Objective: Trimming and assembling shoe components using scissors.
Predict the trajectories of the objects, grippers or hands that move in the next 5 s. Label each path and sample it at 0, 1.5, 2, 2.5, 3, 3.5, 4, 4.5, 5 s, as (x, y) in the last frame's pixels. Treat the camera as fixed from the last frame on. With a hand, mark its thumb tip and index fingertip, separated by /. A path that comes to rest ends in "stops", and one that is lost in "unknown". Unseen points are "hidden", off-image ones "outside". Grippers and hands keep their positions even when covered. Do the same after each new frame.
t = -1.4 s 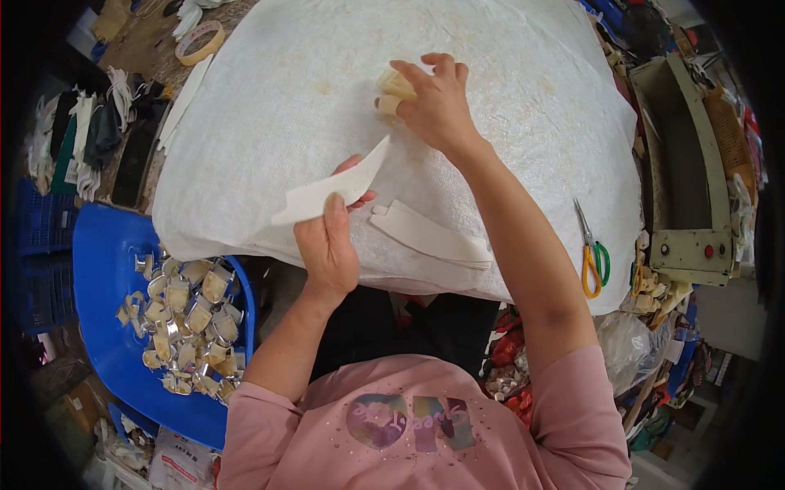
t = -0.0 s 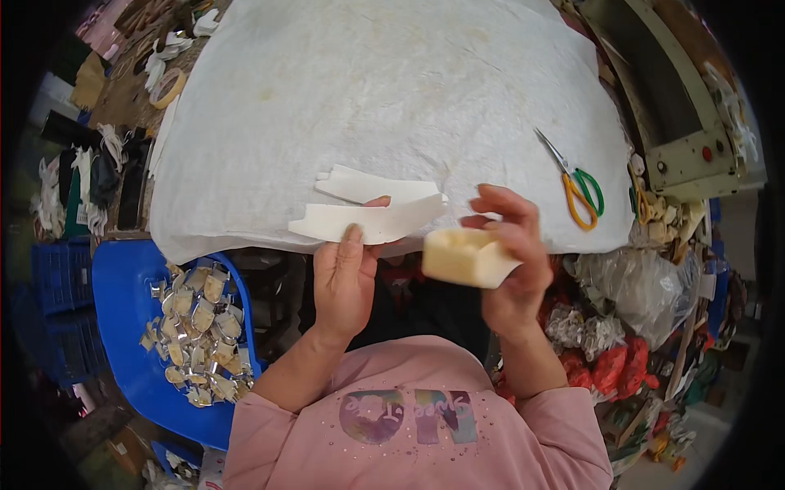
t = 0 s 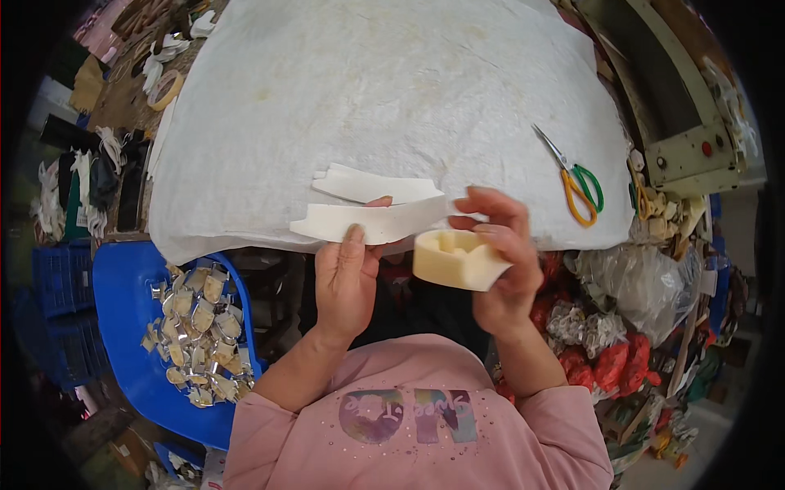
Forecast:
cream plastic shoe heel block: (457, 260) (419, 316) (425, 309) (431, 308) (430, 299) (428, 301) (433, 297) (433, 294) (478, 283)
curved silver wrap strip with white backing: (369, 222) (405, 237) (405, 232) (407, 235) (410, 233) (411, 229) (411, 229) (413, 229) (406, 231)
left hand: (348, 227)/(377, 199) (389, 232)/(425, 212) (386, 227)/(424, 206) (386, 231)/(430, 211) (389, 227)/(430, 208) (389, 224)/(426, 200) (388, 226)/(428, 201) (388, 226)/(431, 202) (387, 232)/(422, 203)
right hand: (454, 262)/(478, 227) (422, 323)/(424, 296) (424, 319)/(440, 290) (426, 311)/(440, 290) (424, 314)/(438, 287) (422, 310)/(443, 282) (422, 314)/(439, 285) (434, 304)/(453, 275) (471, 283)/(504, 262)

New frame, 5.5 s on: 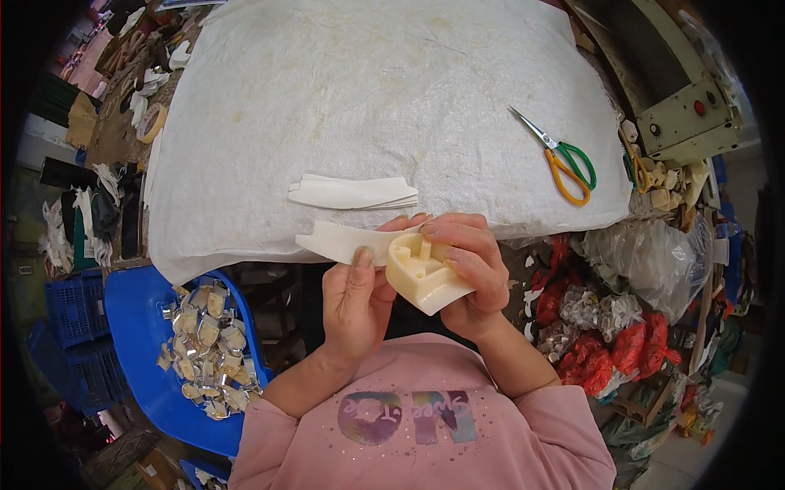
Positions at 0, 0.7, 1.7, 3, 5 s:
cream plastic shoe heel block: (424, 272) (417, 244) (417, 243) (418, 266) (433, 270)
curved silver wrap strip with white backing: (368, 245) (368, 233) (401, 239) (406, 253) (431, 250)
left hand: (359, 250)/(401, 216) (362, 245)/(386, 210) (397, 256)/(397, 230) (402, 277)/(401, 260) (422, 295)/(422, 295)
right hand: (437, 260)/(441, 255) (418, 252)/(432, 229) (436, 266)/(421, 248) (434, 276)/(422, 256) (475, 268)/(452, 257)

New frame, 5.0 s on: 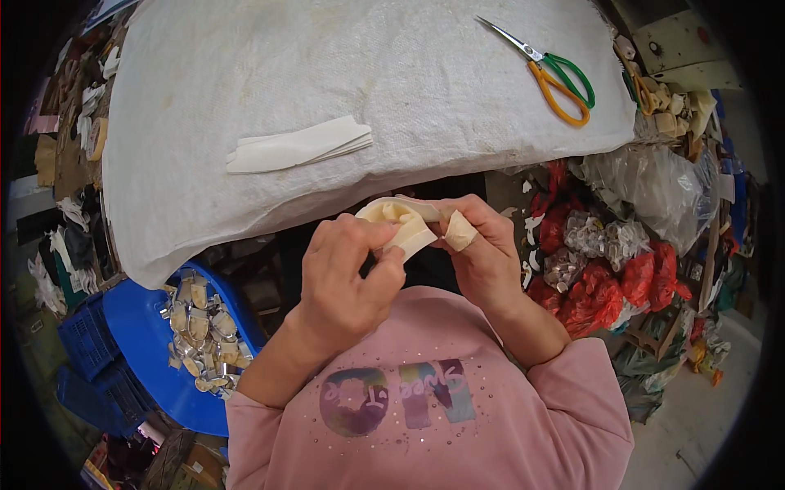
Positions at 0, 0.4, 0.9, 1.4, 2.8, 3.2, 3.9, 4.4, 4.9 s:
cream plastic shoe heel block: (401, 225) (398, 223) (405, 241) (388, 217) (403, 210) (402, 226) (386, 237) (410, 252) (376, 220)
curved silver wrap strip with white backing: (395, 202) (388, 203) (401, 215) (396, 200) (384, 207) (400, 186) (384, 202) (395, 219) (371, 181)
left hand: (393, 258)/(390, 260) (395, 252)/(390, 256) (393, 264)/(393, 271) (384, 232)/(370, 233) (406, 231)/(391, 228) (372, 221)/(387, 153) (364, 209)/(382, 166) (359, 210)/(392, 156) (326, 185)/(361, 145)
right hand: (454, 218)/(424, 206) (430, 229)/(405, 208) (418, 253)/(396, 181) (441, 202)/(421, 151) (428, 206)/(407, 169) (416, 257)/(417, 178) (393, 264)/(388, 189) (391, 219)/(380, 215) (397, 230)/(377, 170)

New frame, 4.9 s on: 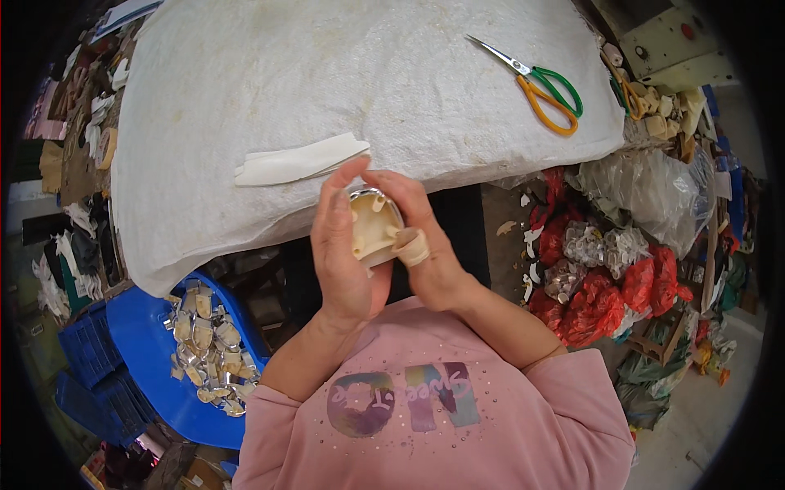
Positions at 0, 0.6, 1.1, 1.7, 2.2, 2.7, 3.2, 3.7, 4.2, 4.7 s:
cream plastic shoe heel block: (374, 227) (378, 227) (356, 219) (357, 218) (359, 222) (352, 218) (376, 234) (378, 212) (390, 196) (394, 236)
curved silver wrap strip with white backing: (369, 191) (375, 189) (353, 185) (354, 184) (354, 189) (344, 183) (363, 204) (369, 177) (404, 189) (380, 260)
left hand: (328, 195)/(360, 159) (336, 193)/(365, 172) (293, 191)/(347, 171) (295, 197)/(342, 172) (302, 203)/(343, 173) (283, 200)/(336, 171) (313, 200)/(360, 168) (300, 184)/(361, 155) (415, 234)/(375, 168) (384, 253)/(383, 199)
right hand: (393, 235)/(375, 181) (400, 227)/(375, 182) (405, 223)/(390, 238) (387, 240)/(386, 239) (388, 246)/(382, 249) (392, 244)/(378, 246) (382, 214)/(358, 193) (410, 185)/(374, 169) (404, 198)/(396, 158) (398, 207)/(403, 204)

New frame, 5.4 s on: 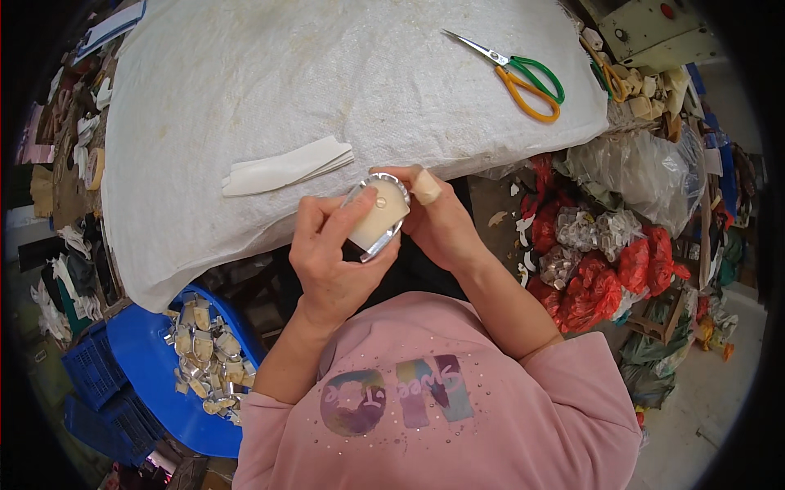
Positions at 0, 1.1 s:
curved silver wrap strip with white backing: (394, 224) (382, 206)
left hand: (383, 232)/(373, 188) (408, 260)/(386, 169)
right hand: (409, 174)/(376, 170) (381, 220)/(379, 181)

